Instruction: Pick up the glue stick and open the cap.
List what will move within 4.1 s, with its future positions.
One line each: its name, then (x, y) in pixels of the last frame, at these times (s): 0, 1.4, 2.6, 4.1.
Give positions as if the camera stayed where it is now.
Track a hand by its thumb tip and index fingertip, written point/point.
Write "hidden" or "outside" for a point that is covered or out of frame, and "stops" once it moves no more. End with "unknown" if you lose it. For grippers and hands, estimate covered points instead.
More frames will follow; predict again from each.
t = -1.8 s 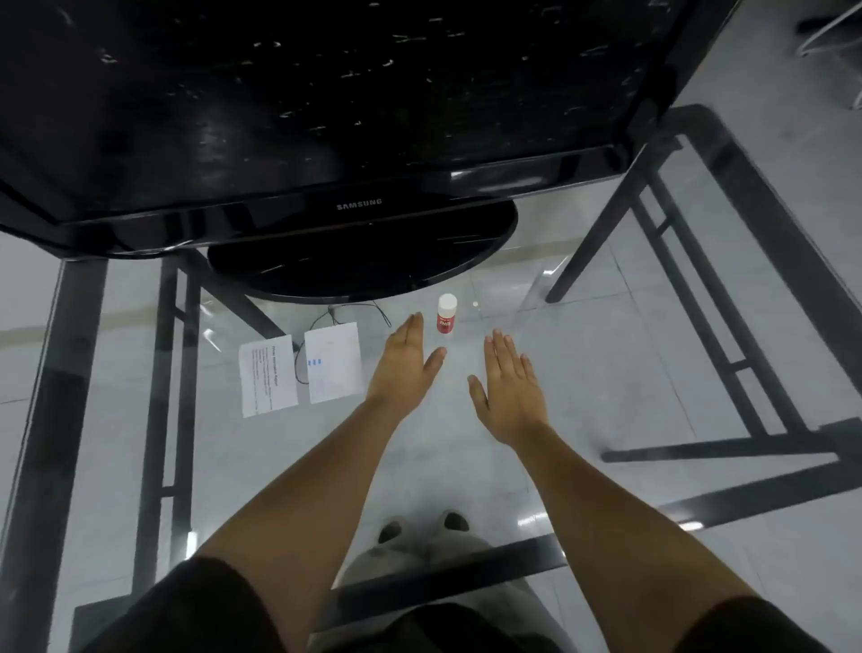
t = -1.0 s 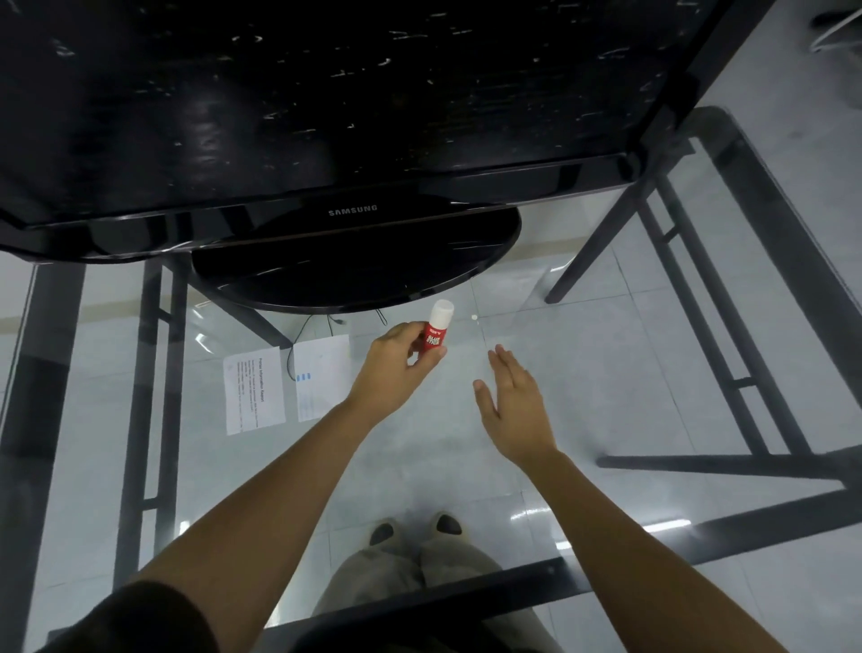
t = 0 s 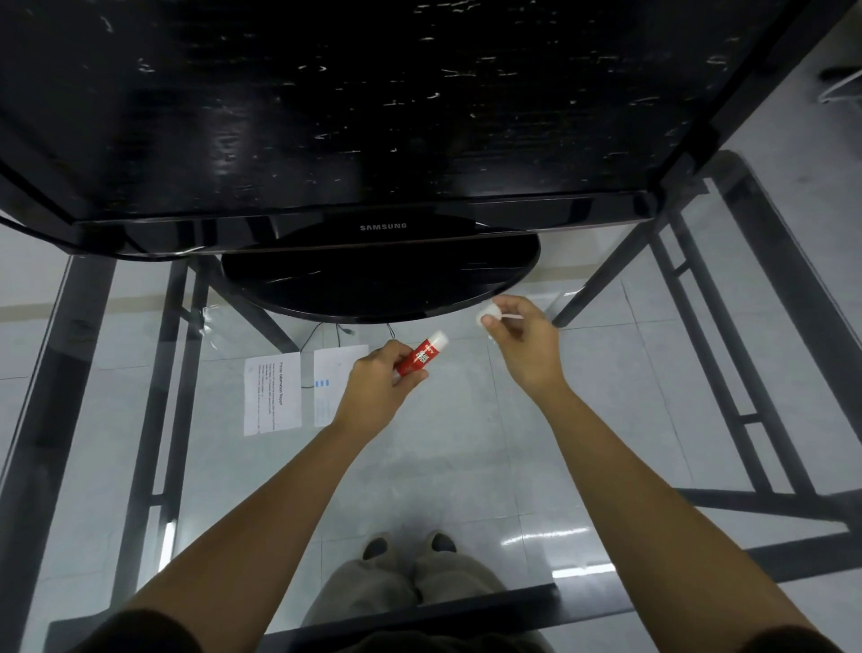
red and white glue stick: (420, 355) (410, 302) (379, 349) (369, 332)
white glue stick cap: (489, 315) (457, 356) stops
left hand: (426, 372)/(409, 354) (418, 324)/(397, 294) (354, 364)/(362, 353) (335, 363)/(345, 348)
right hand: (488, 314)/(492, 303) (465, 292)/(457, 284) (392, 320)/(384, 331) (378, 304)/(371, 303)

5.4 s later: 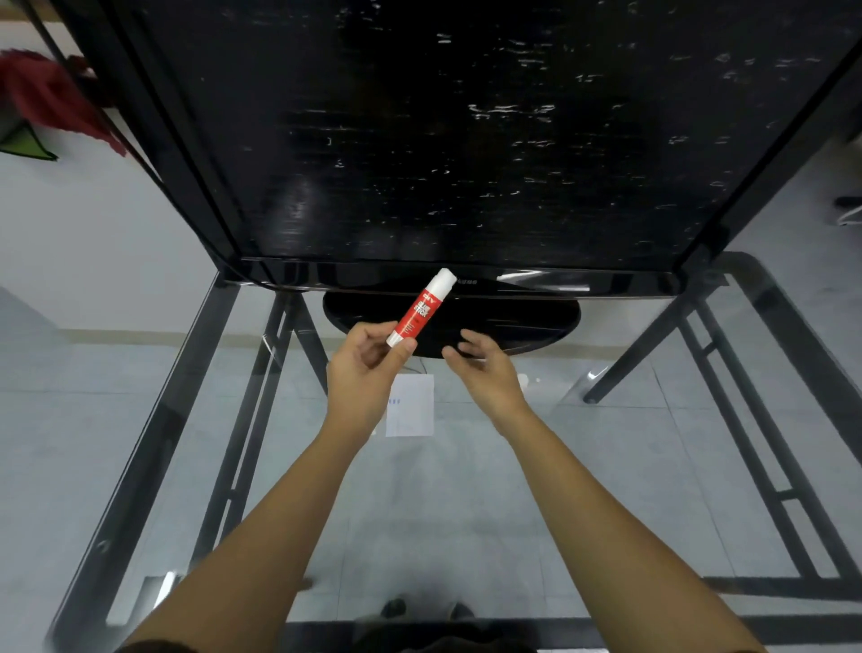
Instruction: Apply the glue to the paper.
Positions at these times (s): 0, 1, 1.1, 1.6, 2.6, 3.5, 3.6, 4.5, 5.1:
red and white glue stick: (420, 311) (393, 338) (406, 354) (432, 418) (442, 433) (437, 441) (440, 441) (444, 445) (447, 441)
white paper with blue marks: (411, 405) (438, 395) (450, 406) (480, 442) (472, 438) stops
left hand: (413, 340)/(401, 327) (387, 365)/(376, 355) (398, 381)/(388, 372) (419, 433)/(414, 415) (458, 448)/(453, 431) (458, 457)/(448, 442) (459, 458)/(449, 443) (456, 454)/(445, 444) (463, 457)/(454, 446)
right hand: (443, 348)/(459, 331) (453, 418)/(456, 394) (464, 431)/(468, 407) (488, 470)/(496, 443) (480, 464)/(487, 434) stops

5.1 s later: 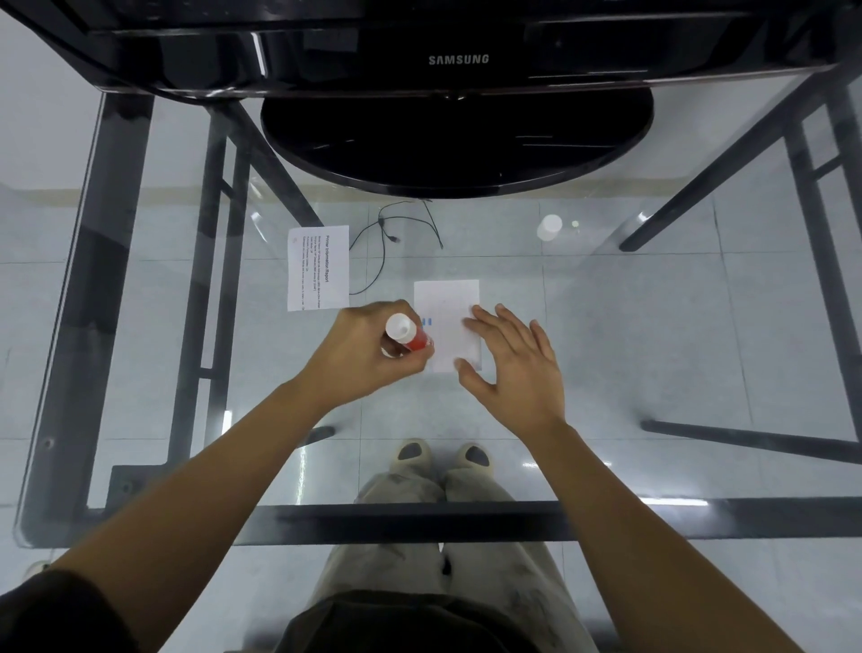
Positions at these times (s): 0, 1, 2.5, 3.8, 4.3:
red and white glue stick: (411, 335) (428, 325) (463, 288) (438, 330) (446, 323)
left hand: (433, 354)/(420, 341) (441, 334)/(429, 324) (475, 309)/(461, 295) (457, 347)/(448, 333) (458, 337)/(450, 323)
right hand: (458, 355)/(470, 317) (459, 357)/(470, 317) (460, 359)/(475, 341) (482, 361)/(476, 340) (477, 363)/(482, 330)

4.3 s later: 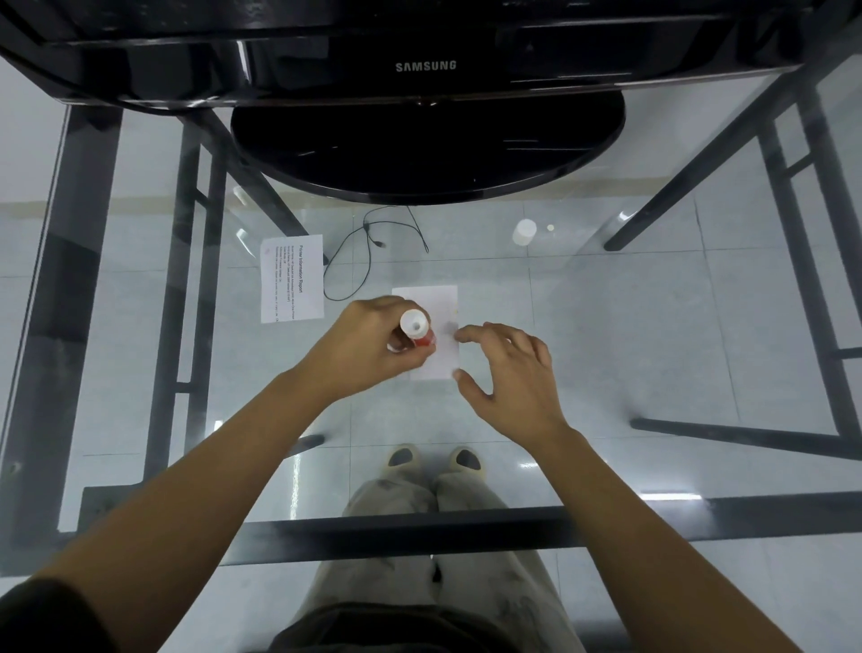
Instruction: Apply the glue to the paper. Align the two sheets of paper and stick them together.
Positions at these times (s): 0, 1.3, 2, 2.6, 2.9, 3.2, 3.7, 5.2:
red and white glue stick: (420, 331) (381, 288) (474, 208) (499, 213) stops
white paper with blue marks: (435, 331) (435, 331) (435, 331) (435, 331) (435, 331) (435, 331) (423, 334) (530, 292)
white paper with bold heading and text: (292, 279) (292, 279) (292, 279) (292, 279) (292, 279) (292, 279) (345, 309) (427, 320)
left hand: (433, 345)/(425, 331) (400, 305)/(383, 284) (481, 230)/(460, 214) (506, 231)/(493, 203) (472, 254)/(458, 200) (343, 298)/(339, 254) (358, 353)/(354, 319) (427, 349)/(420, 306)
right hand: (455, 370)/(460, 337) (457, 367)/(459, 336) (508, 305)/(545, 262) (506, 306)/(543, 262) (507, 306)/(544, 262) (482, 323)/(509, 282) (428, 359)/(467, 311) (538, 327)/(539, 316)

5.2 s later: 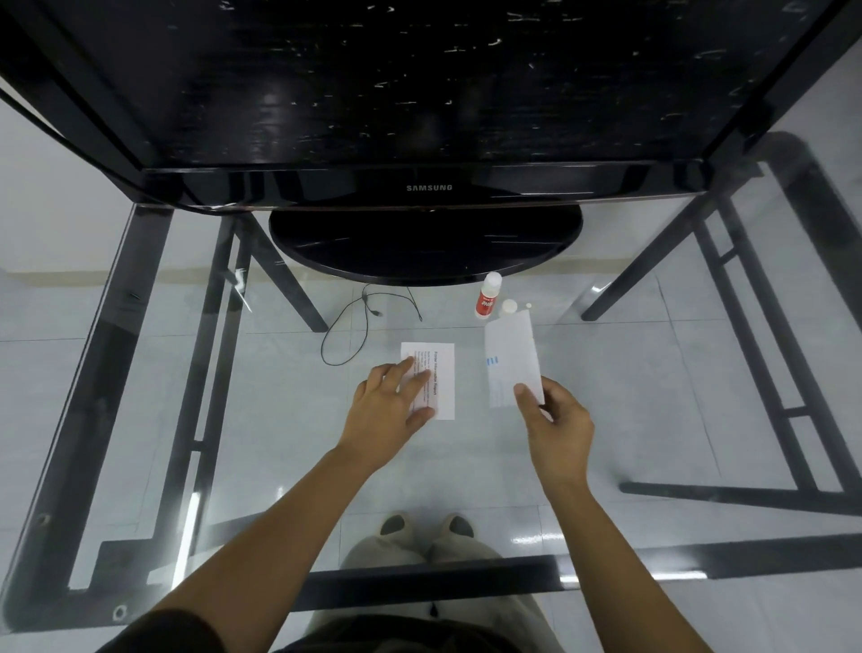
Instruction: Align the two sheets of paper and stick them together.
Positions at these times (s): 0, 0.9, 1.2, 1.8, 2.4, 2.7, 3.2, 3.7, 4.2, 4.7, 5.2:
white paper with blue marks: (513, 358) (454, 357) (444, 356) (432, 396) (432, 370) (434, 373) (432, 370) (431, 369) (430, 369) stops
left hand: (428, 407)/(421, 369) (431, 344)/(436, 357) (417, 341)/(422, 350) (408, 375)/(414, 377) (400, 354)/(401, 341) (403, 364)/(402, 350) (404, 362)/(401, 349) (403, 360)/(399, 349) (409, 359)/(401, 346) (409, 359)/(410, 340) (410, 358)/(413, 344)
right hand: (521, 387)/(522, 378) (466, 397)/(467, 380) (427, 409)/(443, 370) (462, 392)/(456, 372) (459, 367)/(456, 353) (459, 375)/(457, 356) (455, 371)/(455, 351) (454, 373)/(453, 351) (454, 372)/(453, 351) (449, 377)/(451, 351) (443, 379)/(423, 344)

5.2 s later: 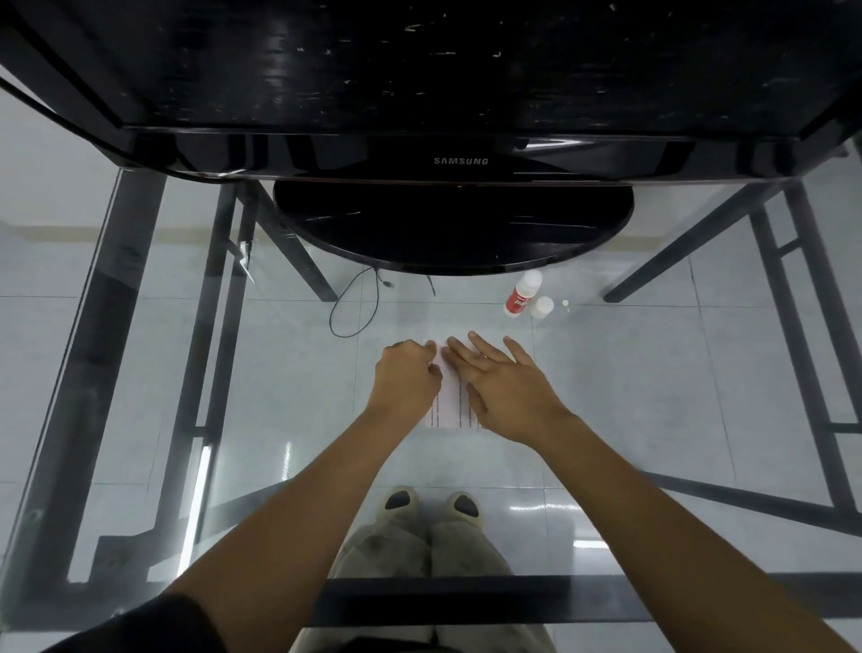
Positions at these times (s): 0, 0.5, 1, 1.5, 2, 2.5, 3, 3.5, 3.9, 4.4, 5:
left hand: (430, 358)/(433, 340) (426, 374)/(429, 339) (429, 402)/(429, 341) (421, 461)/(447, 401) (438, 382)/(433, 338) (437, 382)/(431, 337) (437, 382)/(430, 338) (436, 381)/(432, 338) (439, 383)/(432, 337) (446, 405)/(456, 358) (424, 454)/(446, 408)
right hand: (466, 384)/(445, 343) (465, 385)/(453, 339) (462, 387)/(453, 337) (467, 383)/(455, 338) (467, 383)/(456, 338) (458, 410)/(461, 362) (457, 379)/(474, 336) (453, 377)/(467, 332) (472, 390)/(481, 343) (463, 408)/(476, 343) (457, 401)/(475, 342)

